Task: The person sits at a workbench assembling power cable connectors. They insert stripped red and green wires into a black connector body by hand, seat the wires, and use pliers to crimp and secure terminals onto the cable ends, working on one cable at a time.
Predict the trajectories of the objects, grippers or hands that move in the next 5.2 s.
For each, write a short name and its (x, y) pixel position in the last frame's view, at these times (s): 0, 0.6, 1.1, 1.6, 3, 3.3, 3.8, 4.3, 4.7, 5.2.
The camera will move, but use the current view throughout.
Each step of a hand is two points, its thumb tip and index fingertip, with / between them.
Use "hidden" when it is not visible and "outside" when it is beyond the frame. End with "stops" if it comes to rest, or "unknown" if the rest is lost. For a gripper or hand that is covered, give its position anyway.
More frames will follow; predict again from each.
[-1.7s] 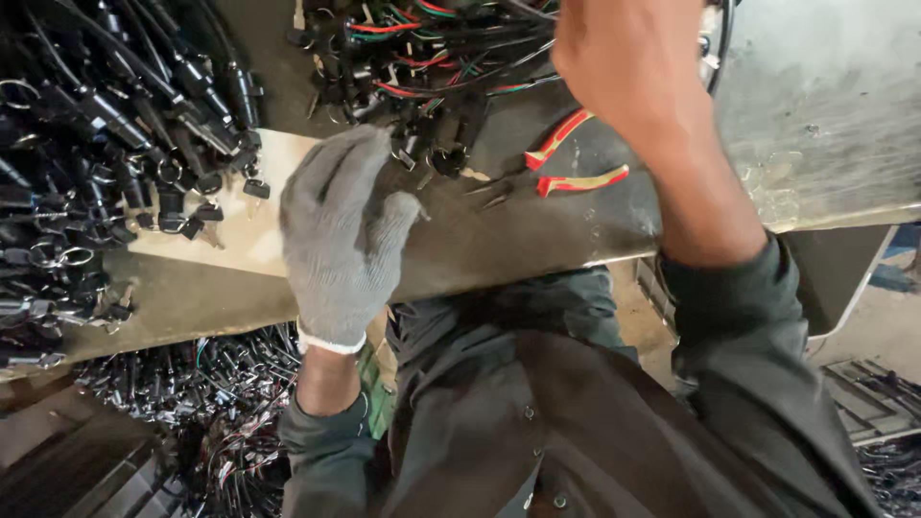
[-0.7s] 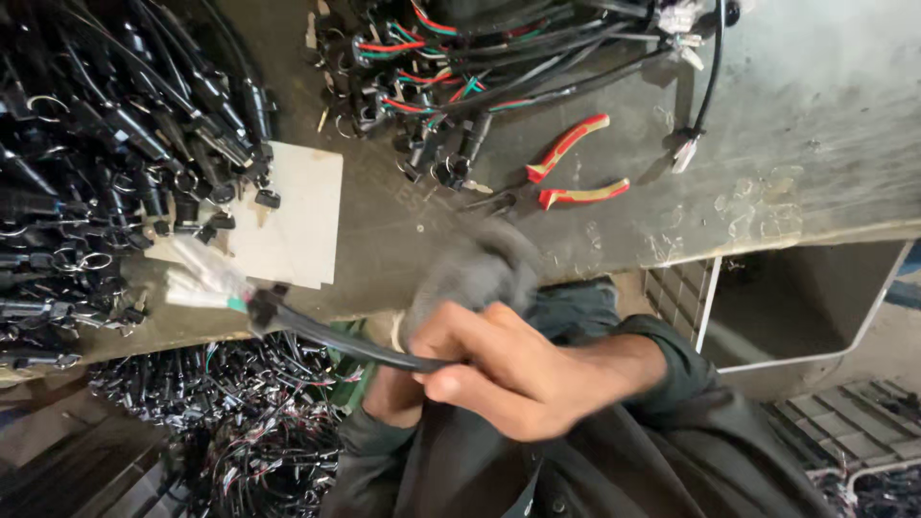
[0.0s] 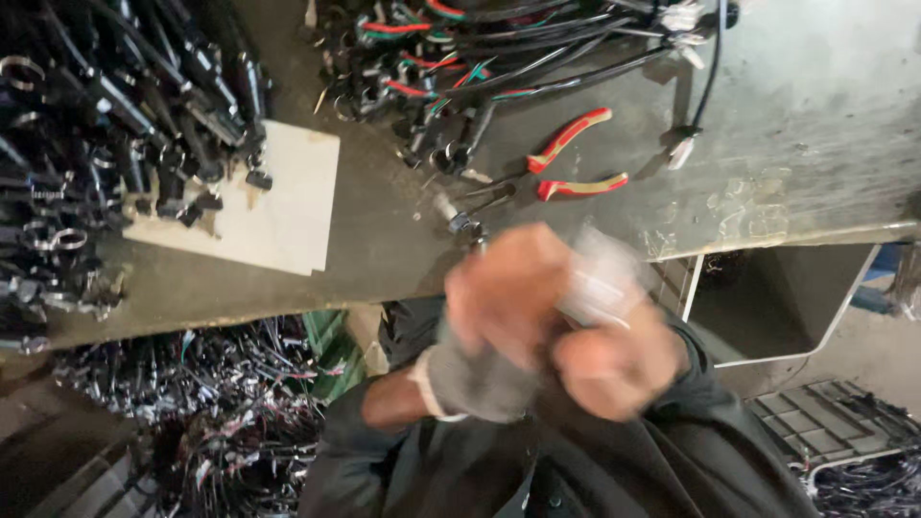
red and yellow pliers: (541, 176) (541, 176) (541, 176) (541, 176) (539, 180) (625, 178) (520, 240) (512, 250) (524, 259) (513, 255)
black cable with key switch: (518, 295) (458, 178) (321, 263) (412, 125) (449, 130) (555, 155) (593, 194) (552, 154) (550, 151) (553, 141)
left hand: (549, 354)/(559, 324) (430, 256)/(466, 221) (482, 267)/(455, 242) (476, 257)/(449, 204) (437, 233)/(453, 222) (472, 273)/(489, 234) (448, 288)/(449, 235) (506, 297)/(460, 218) (489, 276)/(456, 240) (492, 278)/(456, 208)
right hand: (604, 332)/(578, 324) (530, 226)/(515, 168) (497, 252)/(488, 214) (500, 248)/(486, 222) (521, 233)/(543, 149) (538, 241)/(543, 199) (476, 240)/(509, 216) (480, 243)/(504, 224) (498, 256)/(523, 237) (492, 251)/(515, 236)

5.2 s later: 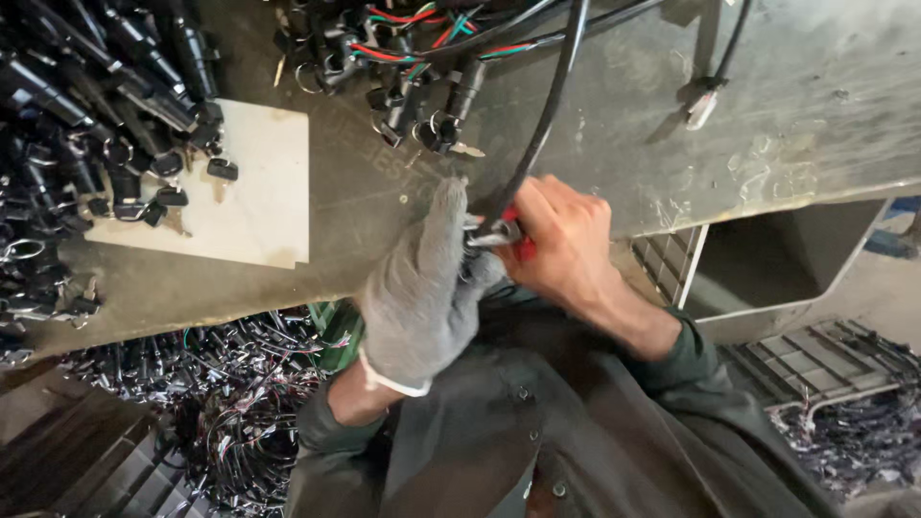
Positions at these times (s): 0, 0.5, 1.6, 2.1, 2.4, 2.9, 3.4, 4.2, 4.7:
red and yellow pliers: (512, 233) (520, 244) (538, 141) stops
black cable with key switch: (554, 101) (628, 173) hidden hidden hidden hidden hidden hidden hidden
black cable with key switch: hidden hidden hidden (493, 136) (378, 372) (406, 250) (632, 312) (325, 281) (327, 191)
left hand: (490, 260)/(445, 187) (503, 320)/(507, 222) (412, 175)/(334, 101) (517, 282)/(522, 280) (475, 229)/(494, 227) (373, 241)/(392, 208) (574, 347)/(578, 314) (471, 253)/(445, 223) (486, 245)/(453, 193)
right hand: (490, 226)/(514, 209) (453, 224)/(496, 215) outside (530, 172)/(493, 182) (412, 363)/(412, 355) (445, 282)/(472, 228) outside/(805, 329) (503, 224)/(485, 190) (512, 215)/(497, 187)

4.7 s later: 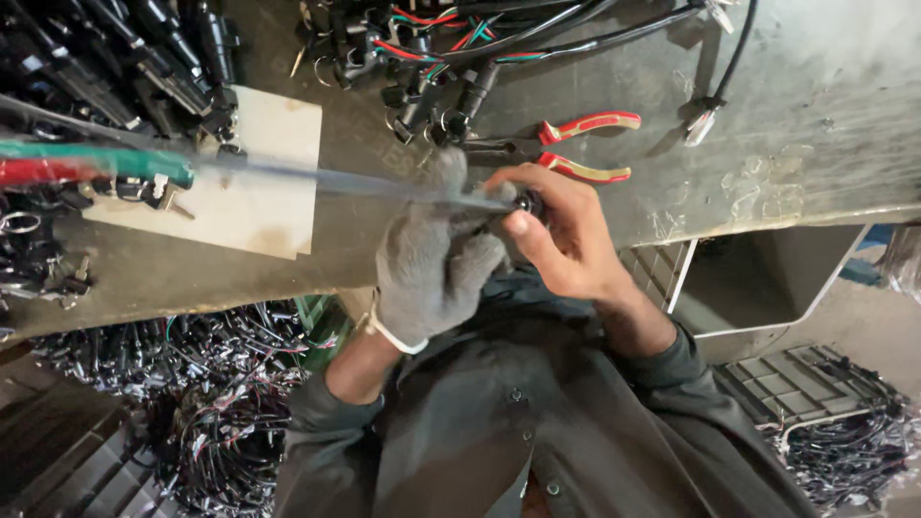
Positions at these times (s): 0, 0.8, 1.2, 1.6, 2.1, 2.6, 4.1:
red and yellow pliers: (548, 147) (548, 147) (548, 147) (579, 157) (520, 221) (513, 217) (512, 238)
black cable with key switch: (338, 183) (367, 166) (411, 87) (560, 110) (613, 152) (571, 138) (582, 150)
left hand: (490, 244)/(462, 191) (482, 279)/(486, 266) (446, 207)/(461, 175) (467, 244)/(485, 216) (460, 278)/(453, 214) (504, 303)/(467, 201) (482, 292)/(472, 205)
right hand: (515, 217)/(501, 189) (491, 283)/(464, 266) (474, 263)/(504, 165) (534, 208)/(567, 153) (487, 208)/(499, 182) (489, 202)/(503, 186) (469, 224)/(508, 207)

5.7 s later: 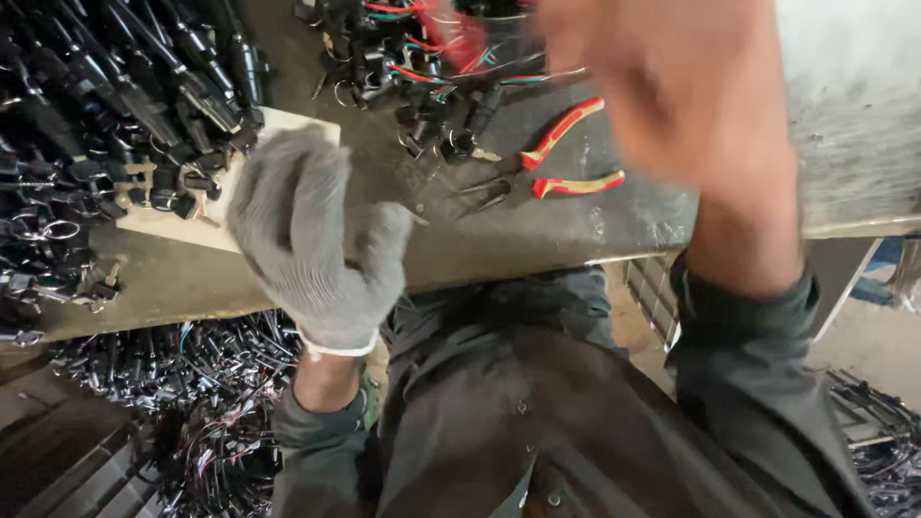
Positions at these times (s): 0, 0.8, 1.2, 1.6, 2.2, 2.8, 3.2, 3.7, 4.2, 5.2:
black cable with key switch: (525, 36) (422, 397) (444, 297) (482, 289) (462, 139) (335, 245) (341, 282) (332, 257) (354, 271) (378, 163)
left hand: (415, 211)/(372, 165) (445, 255)/(446, 235) (337, 291)/(384, 285) (510, 330)/(508, 309) (432, 218)/(447, 213) (461, 265)/(436, 233) (490, 268)/(462, 253) (488, 267)/(460, 234) (485, 263)/(462, 220) (457, 225)/(454, 210)
right hand: (566, 147)/(551, 133) (447, 405)/(442, 379) (454, 319)/(451, 283) (517, 336)/(493, 274) (580, 159)/(546, 118) (507, 271)/(486, 224) (483, 268)/(486, 219) (479, 261)/(486, 218) (498, 256)/(485, 244) (493, 246)/(488, 231)

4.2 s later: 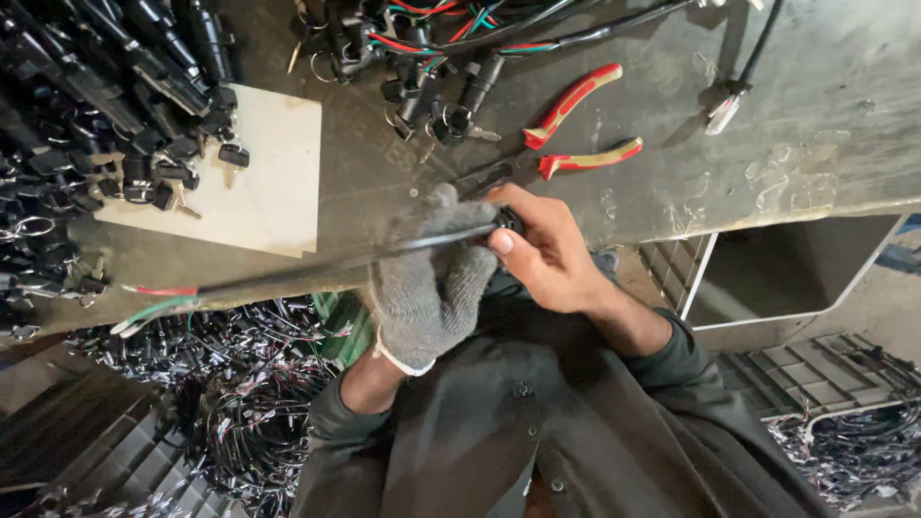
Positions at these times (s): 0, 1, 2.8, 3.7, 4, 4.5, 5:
black cable with key switch: (345, 259) (363, 142) hidden hidden hidden hidden hidden
black cable with key switch: hidden hidden hidden (424, 393) (446, 281) (644, 371) (460, 156)
left hand: (485, 248)/(459, 202) (450, 215)/(448, 196) (489, 243)/(495, 204) (462, 242)/(482, 247) (313, 291)/(387, 262) (630, 410)/(624, 357) (436, 274)/(466, 269)
right hand: (499, 240)/(486, 226) (494, 229)/(489, 210) outside (463, 392)/(449, 376) (439, 294)/(456, 270) outside/(764, 478) (561, 173)/(506, 113)

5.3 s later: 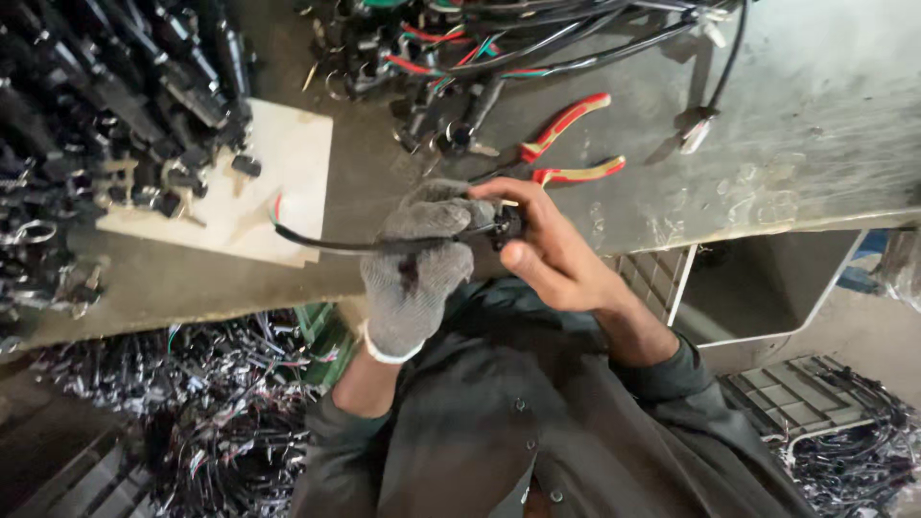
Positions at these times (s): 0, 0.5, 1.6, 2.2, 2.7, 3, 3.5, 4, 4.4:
red and yellow pliers: (535, 164) (535, 164) (535, 164) (535, 164) (564, 162) (530, 221) (522, 217) (527, 243) (510, 249)
black cable with key switch: (374, 248) (334, 219) (366, 280) (400, 87) (501, 112) (590, 139) (562, 138) (552, 136) (538, 129)
left hand: (461, 245)/(451, 216) (485, 256)/(447, 185) (500, 318)/(509, 274) (480, 220)/(487, 168) (461, 237)/(478, 214) (466, 276)/(469, 218) (503, 296)/(469, 194) (488, 261)/(451, 213) (472, 253)/(451, 203)
right hand: (513, 244)/(493, 204) (500, 243)/(482, 208) (505, 298)/(509, 289) (501, 239)/(506, 173) (550, 194)/(571, 146) (510, 229)/(515, 201) (474, 225)/(516, 198) (515, 242)/(528, 211) (496, 252)/(513, 225)

